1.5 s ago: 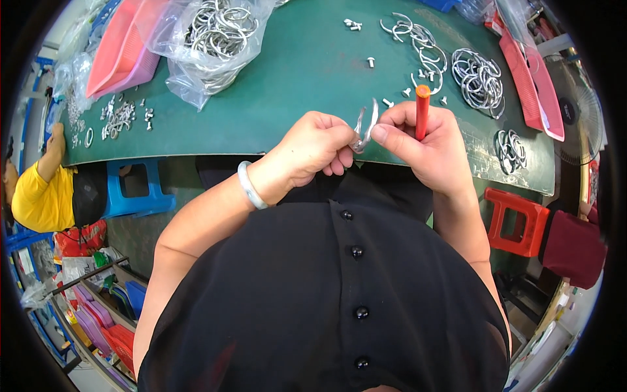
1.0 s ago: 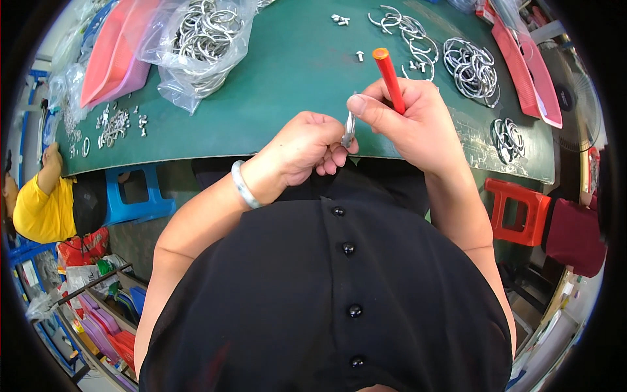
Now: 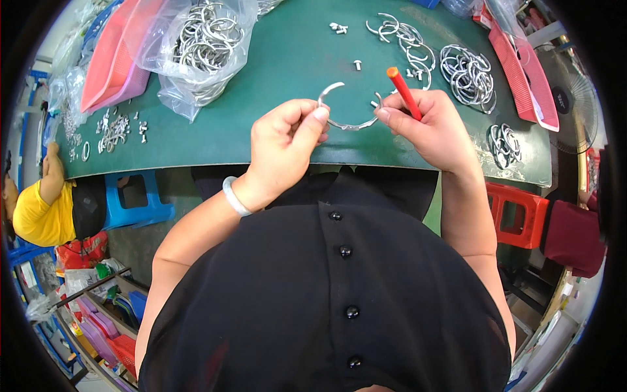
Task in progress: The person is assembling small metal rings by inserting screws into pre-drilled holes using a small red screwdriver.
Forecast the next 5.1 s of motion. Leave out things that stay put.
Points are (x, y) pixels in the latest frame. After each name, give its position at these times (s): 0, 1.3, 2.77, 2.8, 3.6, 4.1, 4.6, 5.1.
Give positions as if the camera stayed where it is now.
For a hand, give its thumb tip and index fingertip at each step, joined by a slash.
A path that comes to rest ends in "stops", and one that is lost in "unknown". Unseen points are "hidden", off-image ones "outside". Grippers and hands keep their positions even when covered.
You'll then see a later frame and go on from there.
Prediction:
red pencil-like tool: (406, 96) (419, 106) (501, 111) (487, 102) (390, 88) (422, 86) (411, 89) (406, 91)
open silver metal ring: (348, 108) (387, 119) hidden hidden hidden hidden hidden hidden
open silver metal ring: (418, 78) (418, 78) (418, 78) (418, 78) (379, 69) (339, 93) (341, 100) (343, 100)
left hand: (322, 112)/(327, 112) (366, 136)/(363, 128) (326, 122)/(333, 123) (326, 122)/(333, 123) (341, 112)/(348, 110) (309, 92)/(324, 97) stops
right hand: (380, 114)/(383, 119) (387, 121)/(384, 118) (502, 117)/(506, 120) (487, 110)/(492, 112) (399, 87)/(406, 82) (387, 83)/(386, 79) (377, 92)/(366, 94) (369, 108)/(366, 102)

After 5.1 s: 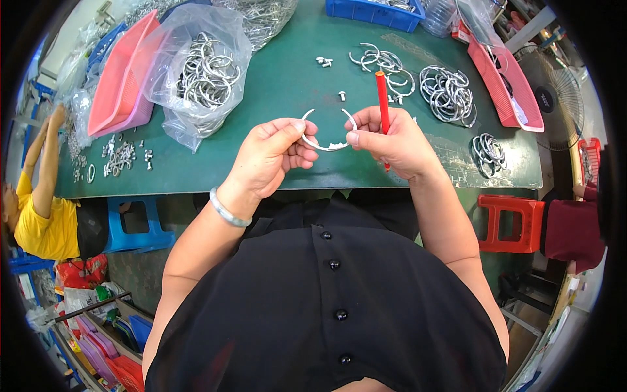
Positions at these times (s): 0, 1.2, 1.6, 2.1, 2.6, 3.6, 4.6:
red pencil-like tool: (384, 118) (363, 141) (384, 134) (395, 128) (378, 132) (369, 33) (391, 28)
open silver metal ring: (329, 130) (318, 136) (330, 132) (355, 137) (321, 117) hidden hidden
left hand: (299, 121)/(311, 130) (303, 127)/(321, 120) (304, 131)/(313, 113) (327, 149)/(337, 131) (298, 123)/(301, 111) (230, 139)/(227, 123) (274, 165)/(274, 153)
right hand: (351, 136)/(349, 130) (335, 155)/(333, 141) (358, 143)/(357, 130) (361, 141)/(362, 129) (365, 147)/(362, 129) (380, 47)/(380, 44) (407, 52)/(407, 48)

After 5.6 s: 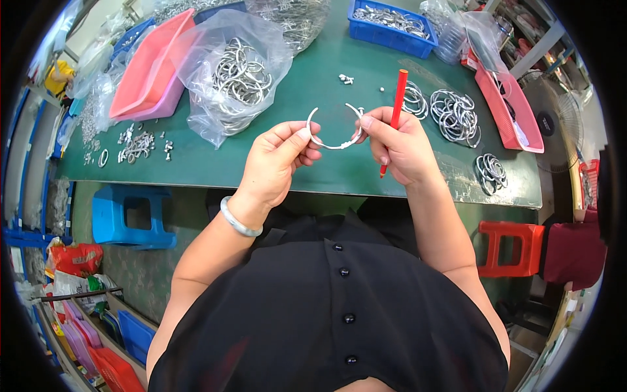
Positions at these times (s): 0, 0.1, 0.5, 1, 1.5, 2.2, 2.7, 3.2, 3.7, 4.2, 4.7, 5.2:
red pencil-like tool: (396, 120) (395, 121) (391, 126) (396, 132) (404, 139) (371, 150) (362, 123) (407, 82) (419, 64) (404, 108) (395, 126) (388, 131)
open silver metal ring: (334, 127) (333, 129) (333, 131) (345, 142) (341, 142) (318, 141) (325, 138) (233, 56) hidden hidden hidden hidden
open silver metal ring: hidden hidden hidden hidden hidden hidden hidden hidden (413, 83) (349, 90) (330, 125) (330, 133)
left hand: (305, 130)/(316, 127) (303, 130)/(315, 127) (305, 129)/(315, 127) (321, 151)/(327, 139) (309, 147)/(317, 134) (301, 136)/(313, 125) (308, 141)/(323, 138) (212, 72)/(220, 71) (247, 85)/(250, 71) (355, 124)/(354, 112) (303, 123)/(313, 134) (302, 126)/(310, 141)
right hand: (365, 119)/(363, 125) (364, 121)/(362, 127) (363, 128)/(359, 133) (365, 137)/(355, 134) (368, 145)/(361, 136) (348, 155)/(344, 140) (339, 130)/(346, 131) (423, 93)/(418, 90) (423, 75)/(423, 73) (375, 96)/(372, 98) (370, 127)/(359, 125) (360, 138)/(354, 139)

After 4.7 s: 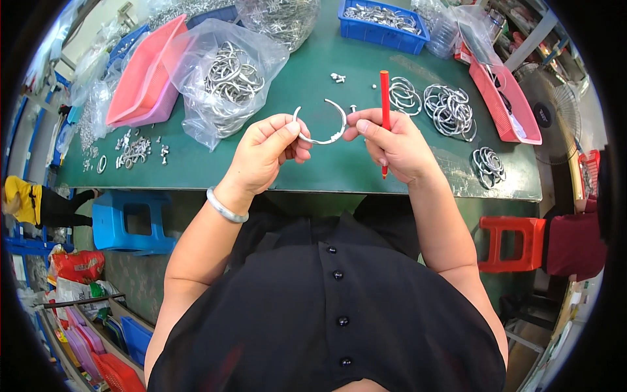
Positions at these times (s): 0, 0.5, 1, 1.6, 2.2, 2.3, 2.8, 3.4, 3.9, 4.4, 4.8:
red pencil-like tool: (386, 122) (379, 127) (381, 130) (336, 180) (380, 167) (385, 161) (368, 157) (402, 85) (434, 69) (433, 101) (420, 111)
open silver metal ring: (320, 122) (320, 131) (322, 134) (308, 146) (339, 159) (343, 159) (321, 142) hidden hidden hidden hidden
open silver metal ring: hidden hidden hidden hidden hidden hidden hidden hidden (436, 103) (419, 127) (408, 141)
left hand: (292, 122)/(304, 133) (292, 126)/(301, 140) (289, 127)/(305, 134) (293, 131)/(309, 129) (308, 153)/(315, 141) (313, 155)/(322, 143) (299, 133)/(302, 124) (221, 78)/(217, 65) (287, 138)/(289, 129) (307, 158)/(308, 152) (308, 166)/(309, 161)
right hand: (360, 123)/(350, 122) (351, 135)/(345, 136) (349, 138)/(348, 142) (328, 173)/(328, 165) (354, 169)/(351, 158) (354, 168)/(352, 158) (360, 163)/(359, 147) (419, 96)/(418, 93) (430, 90)/(435, 95) (428, 120)/(429, 119) (417, 131)/(418, 131)

